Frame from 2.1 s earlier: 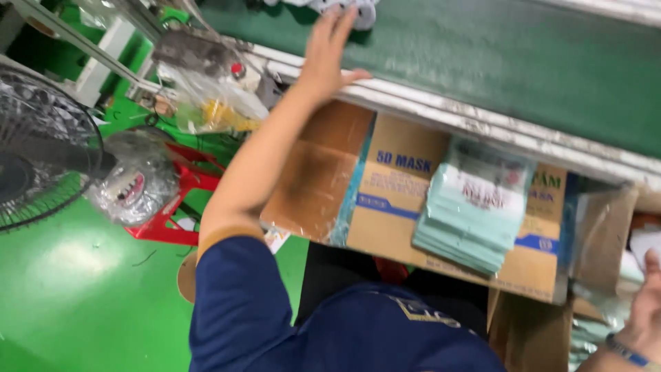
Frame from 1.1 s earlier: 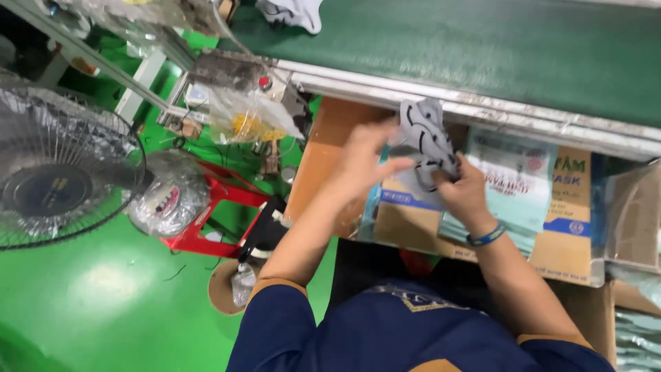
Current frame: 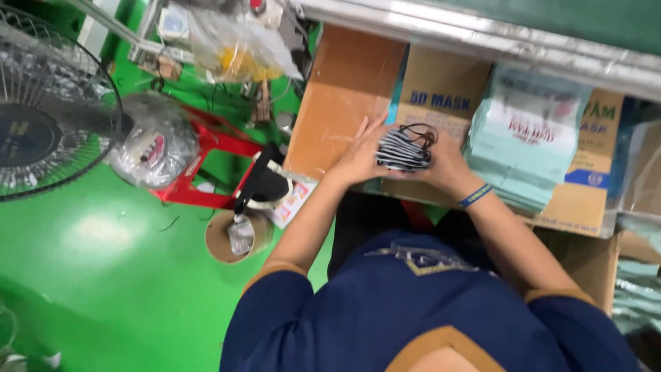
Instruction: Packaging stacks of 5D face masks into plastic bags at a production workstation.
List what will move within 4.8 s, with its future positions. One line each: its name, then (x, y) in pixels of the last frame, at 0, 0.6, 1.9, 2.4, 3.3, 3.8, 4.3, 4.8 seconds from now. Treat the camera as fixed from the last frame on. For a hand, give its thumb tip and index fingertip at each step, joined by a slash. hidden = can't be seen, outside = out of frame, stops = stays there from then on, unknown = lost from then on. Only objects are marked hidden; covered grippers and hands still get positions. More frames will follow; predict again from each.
stack of grey face masks: (404, 149) (427, 149) (499, 191) (486, 142) (499, 245) (487, 255) (491, 250) (474, 239)
mint-green plastic mask bag: (531, 124) (531, 124) (526, 136) (575, 142) (527, 247) (507, 259) (510, 253) (469, 244)
left hand: (396, 179)/(397, 131) (401, 174)/(393, 128) (471, 184)/(489, 171) (468, 156)/(473, 140) (482, 218)/(491, 190) (466, 232)/(468, 209) (459, 216)/(459, 211) (467, 218)/(469, 209)
right hand: (399, 171)/(405, 137) (418, 167)/(411, 149) (538, 143)/(524, 137) (487, 163)/(497, 135) (489, 218)/(489, 211) (500, 228)/(495, 218) (516, 222)/(512, 214) (494, 213)/(495, 208)

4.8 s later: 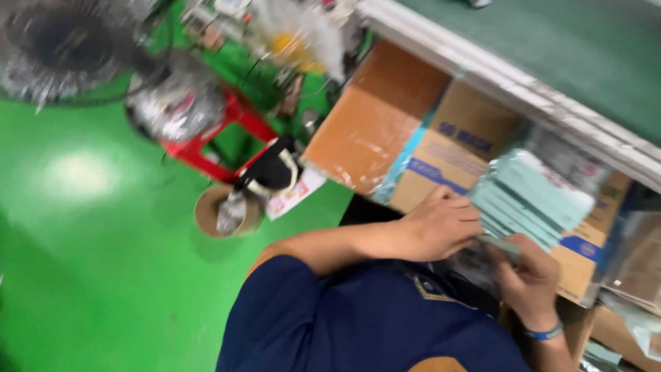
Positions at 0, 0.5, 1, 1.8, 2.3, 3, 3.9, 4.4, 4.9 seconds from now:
stack of grey face masks: (475, 267) (478, 266) (452, 270) hidden hidden hidden hidden hidden hidden
stack of grey face masks: outside outside outside outside outside (513, 124) (442, 163) (441, 162) (483, 195)
mint-green plastic mask bag: (480, 260) (482, 257) (454, 263) hidden hidden hidden hidden hidden hidden
left hand: (472, 247)/(476, 238) (471, 247)/(471, 237) (429, 256)/(422, 246) (451, 64)/(462, 0) outside (464, 163)/(497, 79) (419, 177)/(430, 138) (417, 176)/(428, 138) (435, 199)/(447, 178)
right hand: (495, 250)/(497, 246) (492, 249)/(492, 242) (499, 254)/(488, 246) outside (569, 180)/(564, 174) (475, 168)/(493, 143) (447, 191)/(450, 151) (437, 185)/(444, 166) (469, 210)/(474, 189)

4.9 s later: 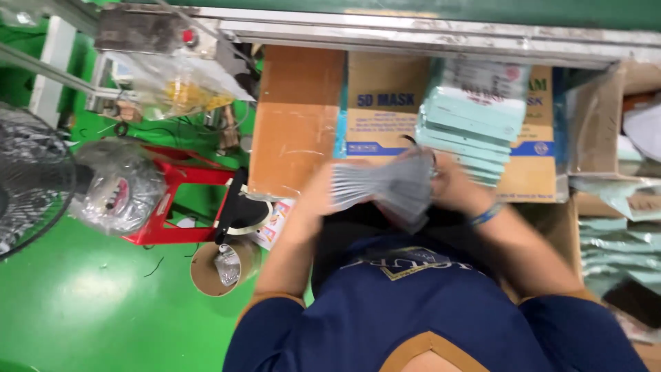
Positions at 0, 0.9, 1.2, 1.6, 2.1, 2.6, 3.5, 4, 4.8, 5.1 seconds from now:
stack of grey face masks: (390, 186) (443, 189) (443, 141) (433, 122) (446, 200) (461, 211) hidden hidden hidden hidden
stack of grey face masks: outside outside outside outside outside outside outside outside (364, 123) (353, 164)
mint-green plastic mask bag: (477, 96) (466, 104) (464, 110) (502, 110) (440, 202) (464, 199) hidden hidden hidden hidden
left hand: (366, 192)/(372, 165) (438, 187)/(444, 168) (421, 137)/(430, 123) (418, 122)/(423, 109) (445, 205)/(457, 190) (446, 186)/(447, 175) (419, 102)/(414, 79) outside (352, 152)/(329, 87) (347, 190)/(338, 136)
right hand: (405, 187)/(401, 164) (467, 117)/(464, 105) (484, 117)/(471, 107) (435, 143)/(443, 103) (435, 199)/(437, 160) (470, 184)/(469, 174) (594, 92)/(591, 88) unknown

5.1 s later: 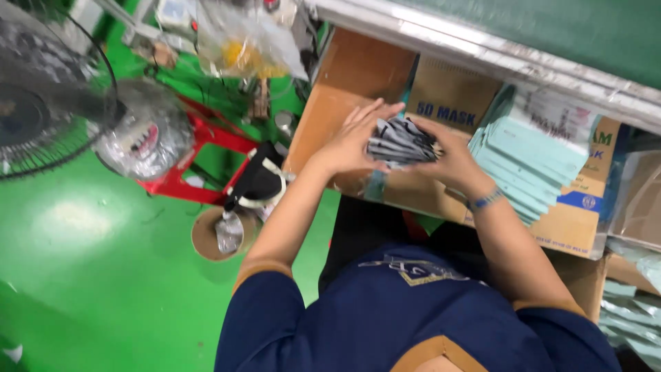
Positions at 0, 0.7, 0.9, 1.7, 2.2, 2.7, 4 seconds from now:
stack of grey face masks: (403, 143) (400, 151) (431, 139) (472, 196) (479, 172) (465, 148) (495, 284)
mint-green plastic mask bag: (542, 129) (542, 129) (542, 129) (489, 123) (520, 128) (499, 150) (468, 256)
left hand: (389, 167)/(397, 111) (386, 156)/(393, 124) (399, 188)/(405, 123) (443, 190)/(473, 141) (446, 162)/(451, 156) (432, 136)/(438, 135) (438, 208)/(442, 198)
right hand: (406, 169)/(413, 124) (399, 158)/(407, 122) (399, 172)/(397, 148) (494, 144)/(496, 138) (494, 134)/(491, 123) (445, 166)/(473, 136) (512, 255)/(511, 249)

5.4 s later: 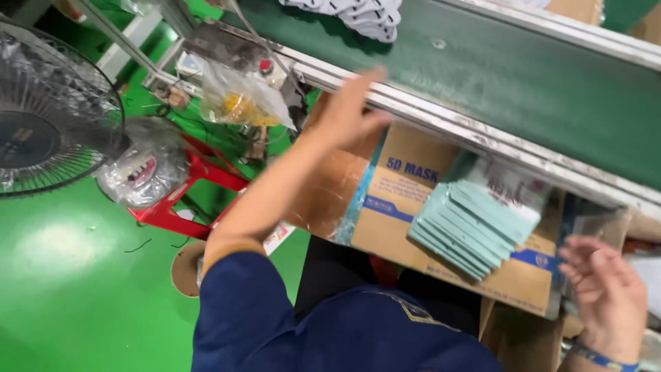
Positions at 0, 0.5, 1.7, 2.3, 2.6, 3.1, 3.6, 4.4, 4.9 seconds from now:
stack of grey face masks: (356, 14) outside (378, 219) (364, 191) (458, 259) (475, 253) (471, 216) (502, 313) (501, 320)
mint-green plastic mask bag: (501, 196) (501, 196) (501, 196) (490, 190) (485, 193) (496, 198) (538, 211) (496, 288) (496, 300)
left hand: (386, 121)/(379, 77) (373, 4)/outside (369, 217)/(371, 190) (360, 197)/(360, 186) (445, 252)/(464, 210) (446, 240)/(452, 229) (468, 206)/(474, 195) (479, 266)/(484, 245) (472, 276)/(464, 270)
right hand: (606, 254)/(593, 251) (502, 205)/(496, 198) (384, 227)/(392, 191) (494, 209)/(493, 198) (473, 217)/(478, 218) (509, 210)/(496, 200) (467, 226)/(485, 196) (503, 270)/(501, 258) (520, 283)/(519, 277)

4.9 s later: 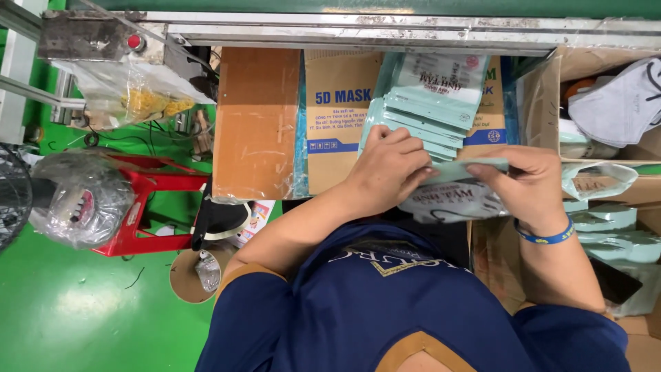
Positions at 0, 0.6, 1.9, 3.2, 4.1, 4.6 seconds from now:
stack of grey face masks: hidden hidden outside (325, 135) (333, 160) (425, 156)
mint-green plastic mask bag: (439, 88) (439, 88) (439, 88) (439, 88) (439, 88) (458, 91)
left hand: (430, 176)/(420, 173) (437, 186)/(429, 159) outside (325, 164)/(311, 120) (320, 174)/(316, 146) (416, 160)/(427, 113)
right hand: (477, 169)/(475, 163) (467, 174)/(466, 166) (613, 127)/(603, 124) (339, 161)/(334, 122) (356, 175)/(348, 152) (447, 124)/(450, 124)

